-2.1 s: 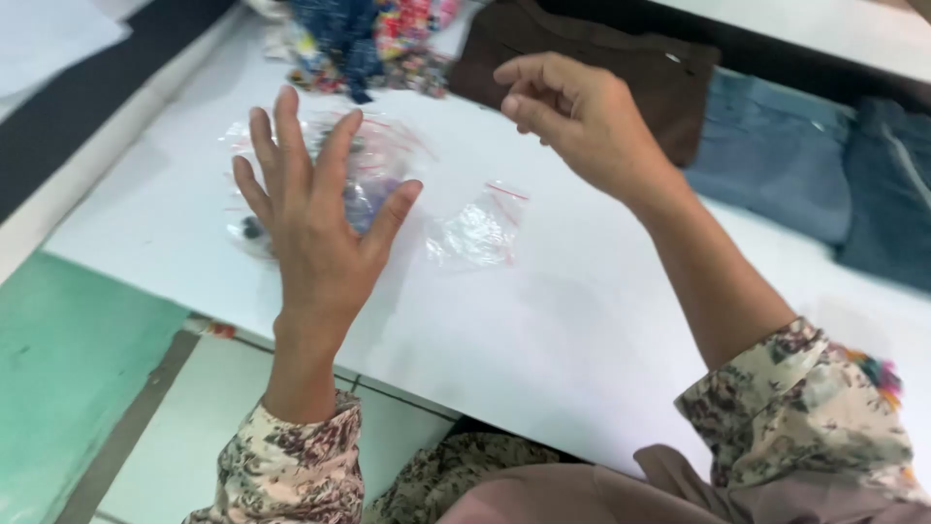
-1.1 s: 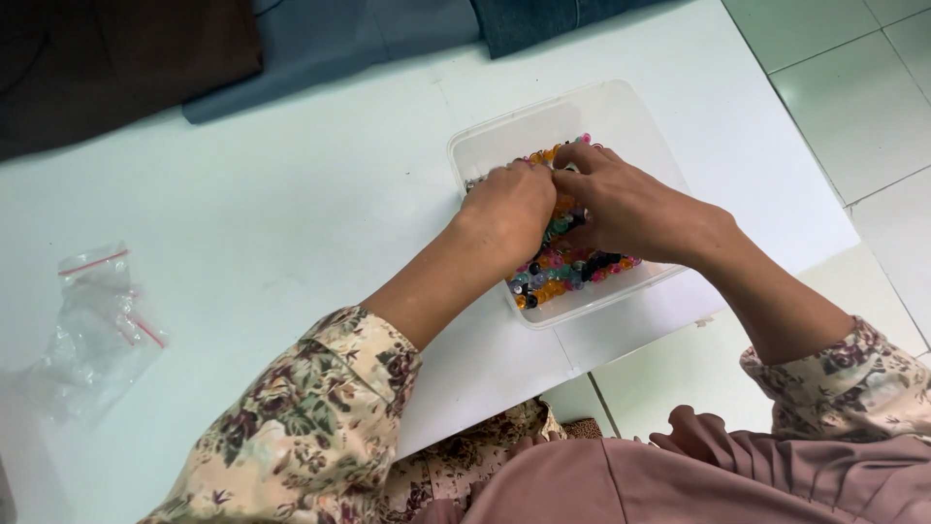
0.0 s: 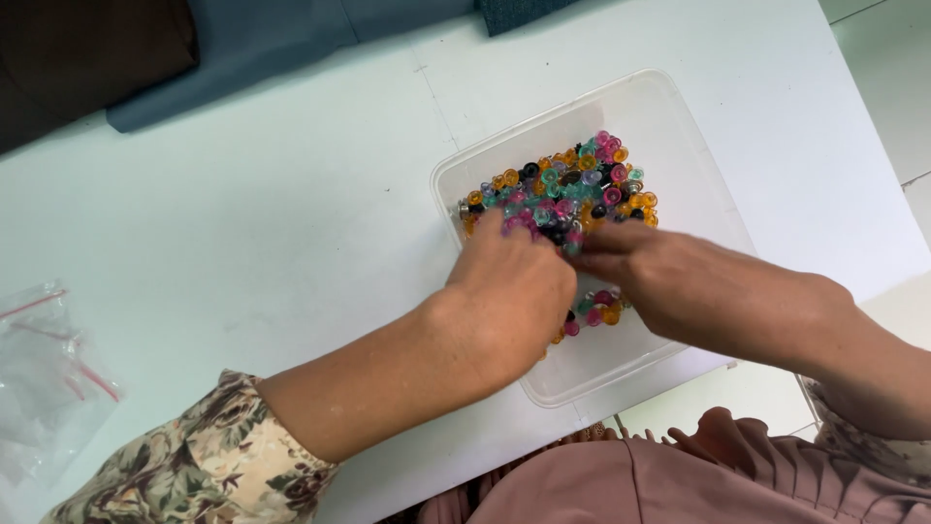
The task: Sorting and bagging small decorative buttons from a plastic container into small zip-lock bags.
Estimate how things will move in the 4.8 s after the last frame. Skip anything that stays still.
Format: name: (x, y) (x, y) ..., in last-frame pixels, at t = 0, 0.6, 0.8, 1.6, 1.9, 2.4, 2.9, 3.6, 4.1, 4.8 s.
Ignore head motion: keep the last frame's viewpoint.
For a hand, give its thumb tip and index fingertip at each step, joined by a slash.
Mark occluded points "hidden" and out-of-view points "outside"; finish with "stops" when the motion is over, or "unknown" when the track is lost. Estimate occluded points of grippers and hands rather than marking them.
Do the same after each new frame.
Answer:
silver metal button: hidden hidden hidden hidden hidden hidden (516, 301) (332, 297) stops
silver metal button: hidden hidden hidden hidden hidden hidden (560, 268) (354, 298) (352, 289) (349, 276)
left hand: (527, 313)/(532, 319) (552, 239)/(566, 265) (547, 236)/(566, 263) (526, 235)/(554, 249) (526, 212)/(544, 224) (544, 250)/(559, 251) (504, 297)/(510, 303) (313, 294)/(321, 303) (381, 260)/(389, 253) (515, 242)/(540, 253)
right hand: (656, 273)/(569, 258) (615, 248)/(611, 242) (626, 243)/(645, 265) (593, 253)/(590, 243) (603, 244)/(600, 241) (614, 269)/(606, 247) (577, 265)/(567, 261) (359, 284)/(372, 276) (525, 216)/(514, 197) (637, 250)/(610, 252)

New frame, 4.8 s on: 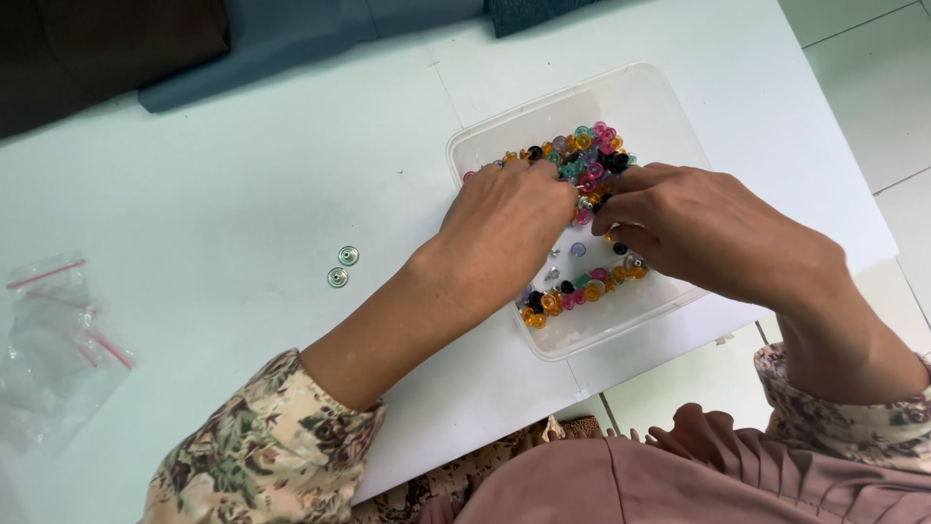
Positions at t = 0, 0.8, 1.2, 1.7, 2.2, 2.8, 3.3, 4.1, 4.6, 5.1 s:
left hand: (512, 227)/(536, 237) (522, 277)/(542, 275) (521, 276)/(541, 276) (548, 362)/(559, 352) (573, 372)/(576, 387) (544, 360)/(547, 375) (527, 314)/(524, 339) (495, 275)/(516, 253) (489, 238)/(514, 263) (487, 235)/(515, 239)
right hand: (624, 232)/(600, 235) (673, 253)/(643, 267) (656, 255)/(655, 275) (642, 308)/(652, 317) (642, 296)/(638, 304) (625, 323)/(596, 336) (614, 348)/(589, 371) (603, 257)/(559, 228) (613, 297)/(582, 295) (619, 312)/(591, 296)

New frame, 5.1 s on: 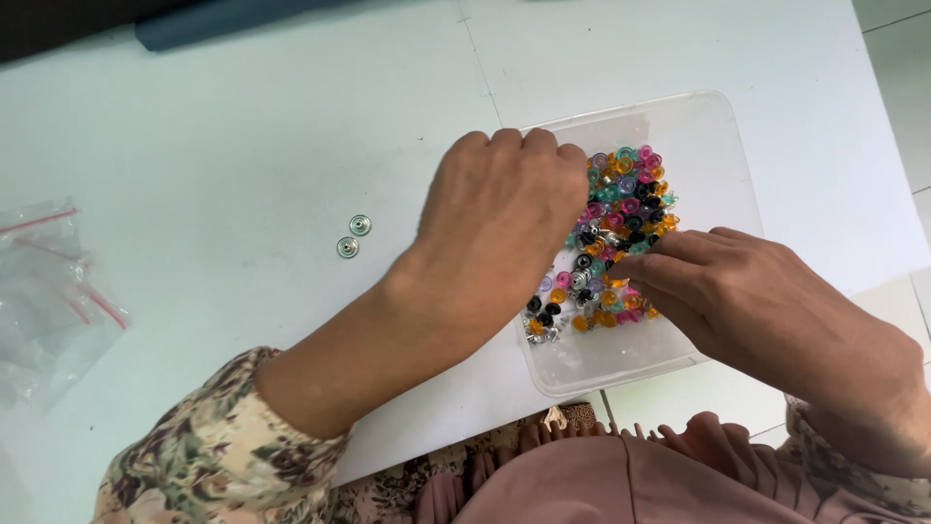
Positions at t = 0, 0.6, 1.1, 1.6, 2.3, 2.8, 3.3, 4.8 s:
silver metal button: hidden (350, 295) (341, 273) (337, 265) stops
silver metal button: hidden hidden hidden hidden (571, 222) (566, 213) (578, 208) (581, 192)
left hand: (512, 198)/(543, 205) (313, 307)/(321, 312) (312, 276)/(307, 260) (559, 226)/(573, 220) (534, 204)/(567, 194) (555, 204)/(560, 204) (580, 221)/(566, 202) (573, 206)/(572, 195)
right hand: (646, 291)/(616, 272) (370, 363)/(333, 341) (350, 313)/(332, 287) (640, 222)/(608, 200) (606, 232)/(600, 229) (588, 214)/(581, 206) (633, 196)/(600, 184) (641, 216)/(619, 232)

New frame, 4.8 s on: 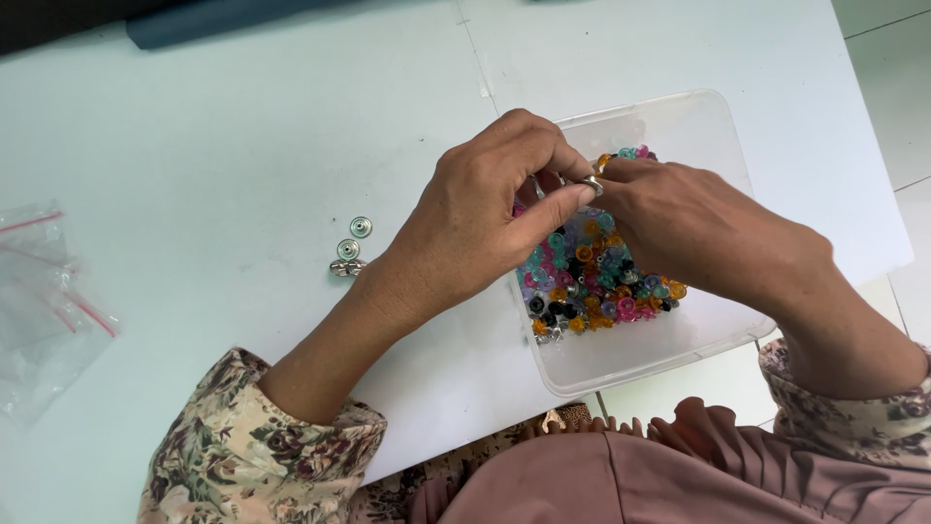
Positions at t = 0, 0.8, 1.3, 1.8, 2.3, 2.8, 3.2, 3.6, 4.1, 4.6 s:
silver metal button: (592, 183) (591, 187) (589, 187) (589, 188) (587, 189) (588, 191) (589, 192) (527, 218) (356, 270) (345, 270)
silver metal button: hidden hidden hidden hidden hidden hidden hidden hidden (379, 390) (349, 293)
left hand: (584, 197)/(584, 186) (581, 198)/(584, 188) (580, 198)/(584, 180) (578, 198)/(585, 190) (578, 199)/(578, 190) (578, 202)/(576, 187) (577, 204)/(578, 188) (513, 243)/(508, 228) (334, 298)/(330, 286) (326, 292)/(324, 268)
right hand: (645, 212)/(622, 230) (588, 192)/(614, 203) (581, 212)/(600, 231) (591, 193)/(593, 184) (591, 200)/(610, 215) (582, 194)/(574, 195) (585, 203)/(559, 199) (553, 182)/(545, 183) (387, 414)/(369, 393) (370, 398)/(347, 366)

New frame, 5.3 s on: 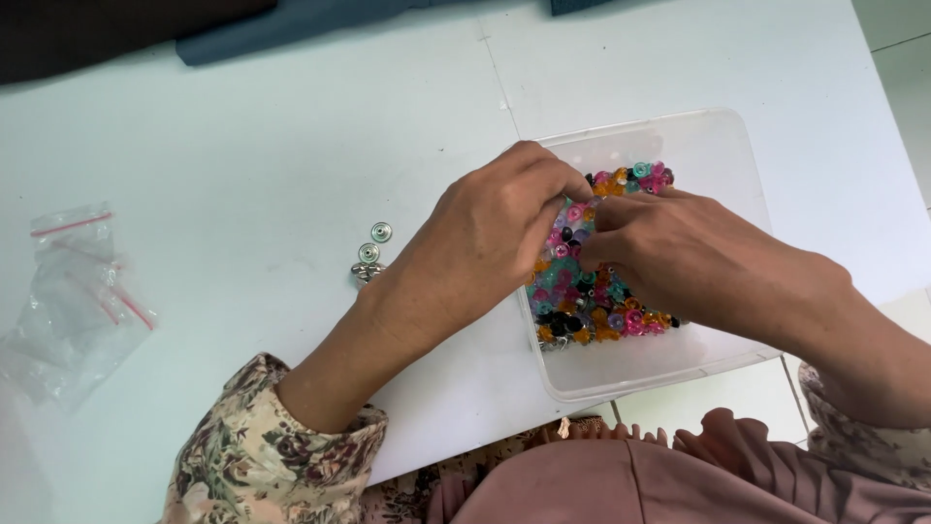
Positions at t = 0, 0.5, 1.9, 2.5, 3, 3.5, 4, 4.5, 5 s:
silver metal button: hidden hidden hidden (430, 291) (382, 332) (373, 323) (363, 313) stops
silver metal button: hidden hidden hidden (590, 296) (389, 349) (386, 321) (386, 321) hidden hidden
left hand: (560, 204)/(588, 196) (550, 195)/(580, 191) (582, 208)/(583, 209) (414, 298)/(412, 304) (368, 341)/(361, 342) (376, 292)/(382, 286) (636, 243)/(629, 248) (606, 211)/(626, 202) (630, 210)/(645, 182)
right hand: (623, 251)/(586, 267) (571, 215)/(582, 244) (607, 201)/(630, 212) (606, 314)/(595, 293) (392, 356)/(391, 344) (470, 403)/(454, 374) (703, 233)/(674, 241) (698, 226)/(687, 255) (647, 191)/(645, 176)

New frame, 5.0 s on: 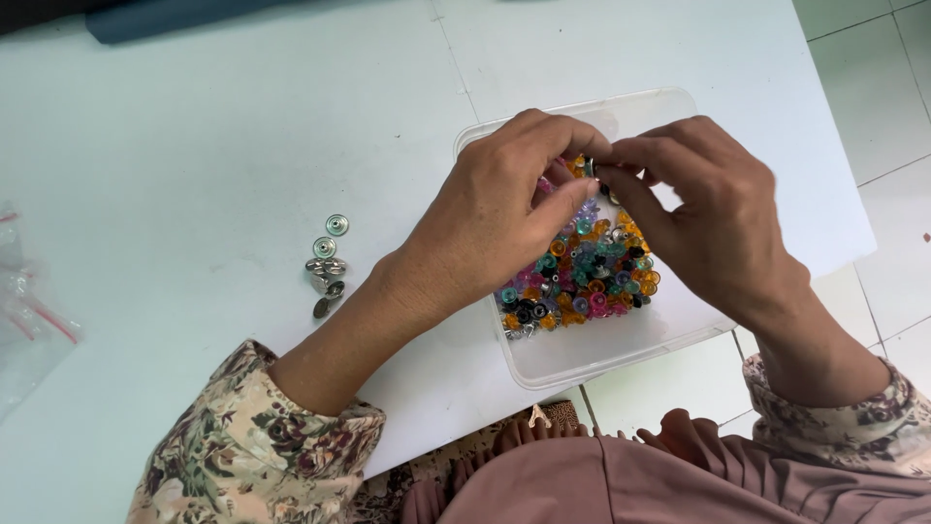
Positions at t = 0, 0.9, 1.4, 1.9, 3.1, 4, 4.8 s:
silver metal button: (591, 170) (586, 157) (582, 162) (581, 159) (547, 176) (331, 358) hidden
left hand: (592, 187)/(606, 158) (596, 178)/(607, 137) (597, 180)/(602, 143) (598, 176)/(597, 151) (548, 194)/(574, 173) (339, 366)/(331, 331) outside
right hand: (607, 169)/(605, 154) (630, 169)/(598, 140) (679, 169)/(622, 144) (680, 234)/(603, 216) (635, 174)/(615, 178) (369, 335)/(357, 328) (110, 386)/(102, 378)

